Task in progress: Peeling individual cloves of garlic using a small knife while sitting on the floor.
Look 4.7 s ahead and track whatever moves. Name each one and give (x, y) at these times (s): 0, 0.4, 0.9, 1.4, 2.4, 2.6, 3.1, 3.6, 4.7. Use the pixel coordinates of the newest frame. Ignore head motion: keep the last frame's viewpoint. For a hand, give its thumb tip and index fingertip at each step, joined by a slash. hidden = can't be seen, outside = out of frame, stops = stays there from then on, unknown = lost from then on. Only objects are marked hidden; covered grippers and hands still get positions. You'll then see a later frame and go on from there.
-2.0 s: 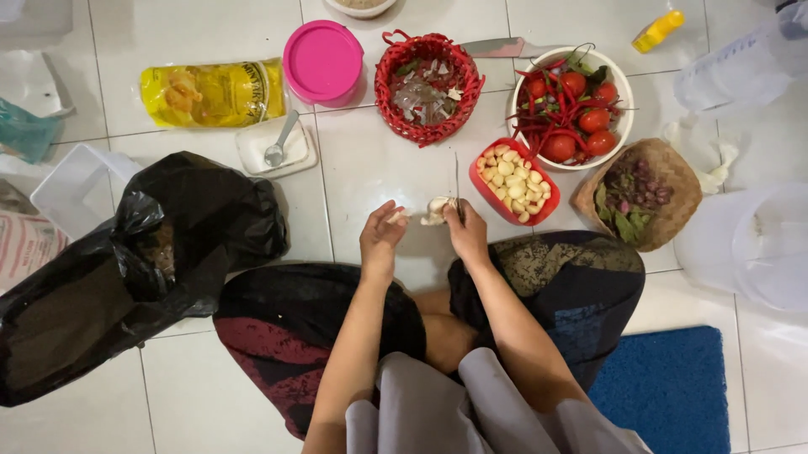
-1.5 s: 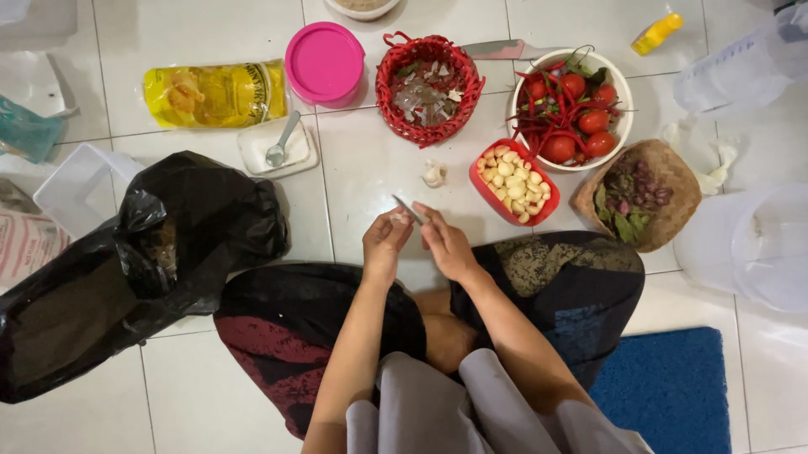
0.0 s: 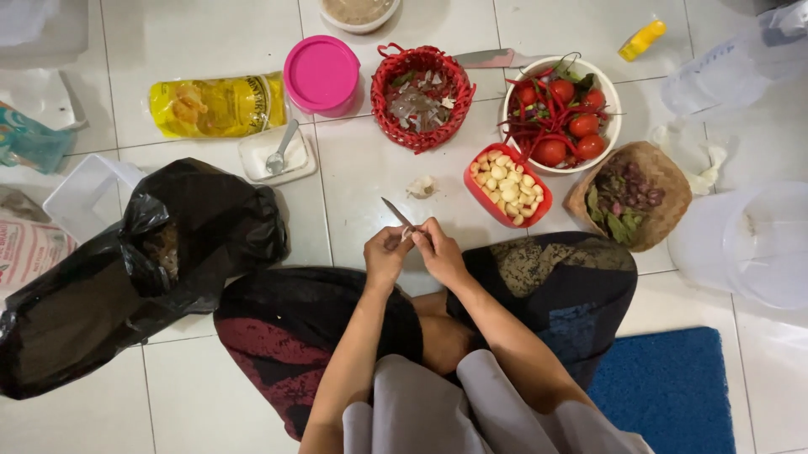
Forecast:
small paring knife: (408, 223) (428, 224) (413, 221) (419, 226) (409, 220) (409, 222) (410, 221) (421, 210) (417, 218)
left hand: (415, 236)/(408, 231) (410, 227)/(414, 216) (407, 224)/(408, 222) (421, 236)/(415, 226) (410, 229)/(401, 218) (407, 228)/(399, 219) (409, 231)/(400, 220) (419, 237)/(413, 219) (405, 228)/(403, 215)
right hand: (414, 234)/(417, 235) (434, 214)/(438, 227) (423, 228)/(425, 237) (424, 226)/(428, 235) (421, 232)/(411, 219) (423, 235)/(410, 221) (424, 232)/(412, 221) (430, 219)/(422, 206) (429, 228)/(417, 218)

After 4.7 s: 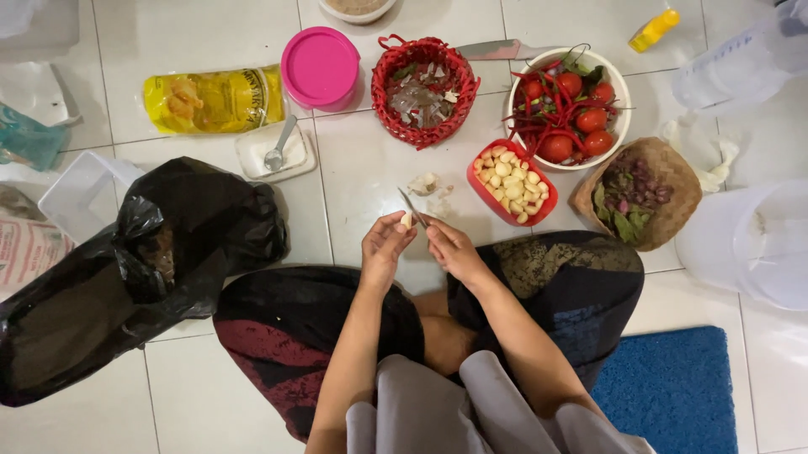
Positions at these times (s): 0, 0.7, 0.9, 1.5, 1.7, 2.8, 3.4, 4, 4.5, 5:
right hand: (430, 226)/(418, 215) (426, 224)/(415, 217) (421, 229)/(412, 216) (425, 220)/(412, 214) (427, 229)/(416, 212) (424, 231)/(417, 215) (419, 237)/(408, 216) (420, 238)/(409, 218) (433, 221)/(423, 209) (421, 240)/(415, 211)

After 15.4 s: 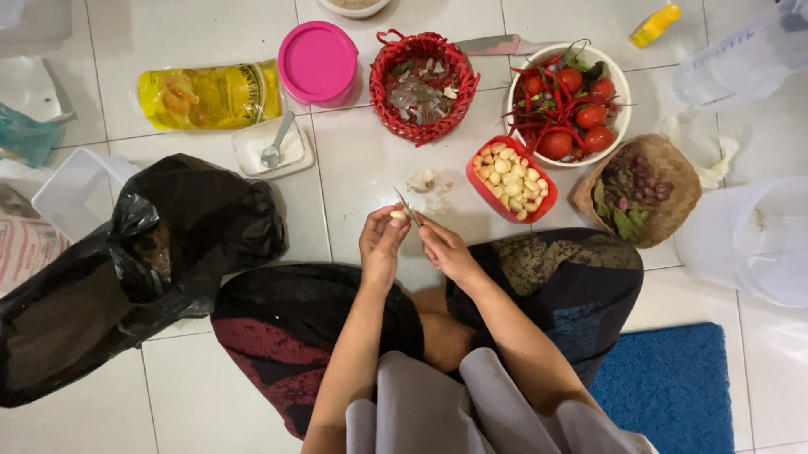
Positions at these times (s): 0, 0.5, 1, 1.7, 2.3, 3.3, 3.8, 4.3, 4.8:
single garlic clove: (398, 214) (399, 220) (401, 220) (405, 214) (406, 215) (406, 215) (406, 217) (403, 217) (375, 217)
left hand: (397, 219)/(392, 209) (399, 223)/(392, 219) (395, 221)/(395, 210) (408, 225)/(399, 207) (408, 222)/(399, 202) (405, 225)/(398, 207) (409, 225)/(399, 209) (402, 222)/(400, 204) (373, 218)/(366, 210)
right hand: (423, 227)/(415, 213) (415, 236)/(409, 215) (431, 221)/(419, 210) (418, 236)/(411, 210) (427, 224)/(418, 212) (418, 236)/(412, 212) (428, 226)/(415, 213) (433, 217)/(424, 209) (431, 220)/(437, 221)

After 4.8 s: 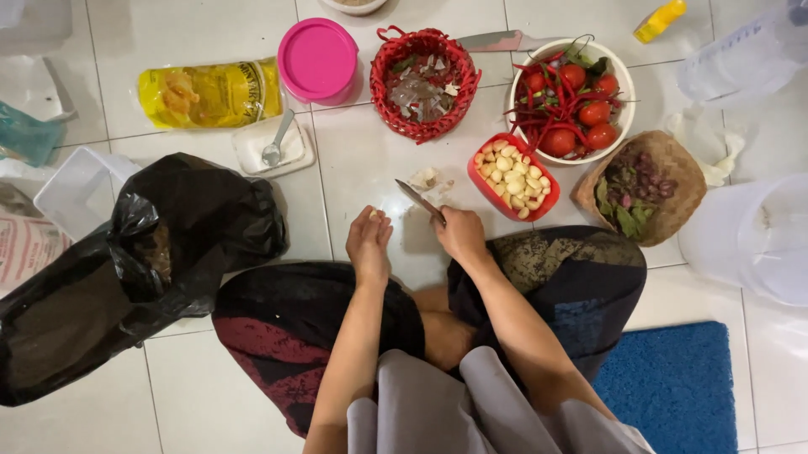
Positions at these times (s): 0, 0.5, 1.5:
small paring knife: (425, 206) (408, 201) (448, 201)
left hand: (375, 217)/(368, 209) (384, 218)/(378, 208) (188, 322)/(111, 347)
right hand: (434, 219)/(440, 220) (430, 227)/(406, 199) (433, 207)/(447, 211)

